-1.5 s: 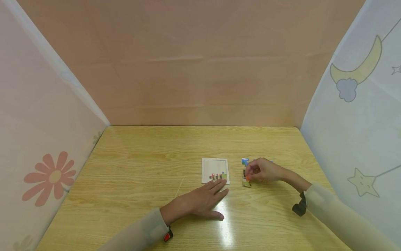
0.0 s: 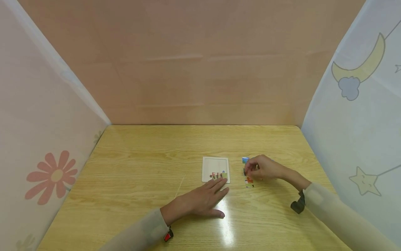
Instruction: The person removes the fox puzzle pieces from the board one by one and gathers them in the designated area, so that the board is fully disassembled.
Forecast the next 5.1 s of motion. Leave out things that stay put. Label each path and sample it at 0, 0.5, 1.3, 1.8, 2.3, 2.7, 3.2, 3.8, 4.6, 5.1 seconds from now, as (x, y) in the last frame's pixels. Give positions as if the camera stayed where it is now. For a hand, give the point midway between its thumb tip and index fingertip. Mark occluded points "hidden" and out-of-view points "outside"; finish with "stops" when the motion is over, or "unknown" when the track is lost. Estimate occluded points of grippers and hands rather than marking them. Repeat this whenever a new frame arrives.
puzzle piece with fox legs: (216, 176) (216, 176) (216, 176) (216, 176) (216, 176) (215, 176) (215, 176) (215, 175) (220, 168) (229, 169)
right hand: (251, 177) (242, 171) (223, 167) (220, 171) (217, 174) (217, 175) (217, 175) (217, 175) (223, 167) (231, 167)

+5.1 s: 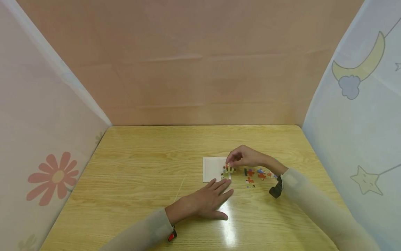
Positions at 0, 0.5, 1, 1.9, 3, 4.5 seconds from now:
puzzle piece with fox legs: (229, 169) (240, 171) (250, 177) (260, 184) stops
right hand: (232, 167) (243, 170) (254, 175) (265, 183) (264, 180) (235, 170)

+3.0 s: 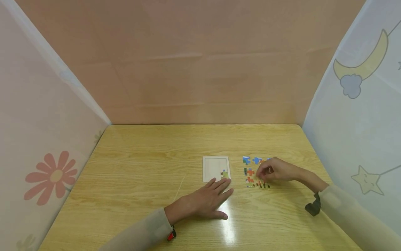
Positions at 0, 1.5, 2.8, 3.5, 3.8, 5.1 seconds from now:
green and blue corner puzzle piece: (224, 174) (224, 174) (225, 175) (225, 174) (225, 173) (250, 173)
right hand: (264, 180) (235, 170) (229, 174) (228, 173) (229, 171) (254, 172)

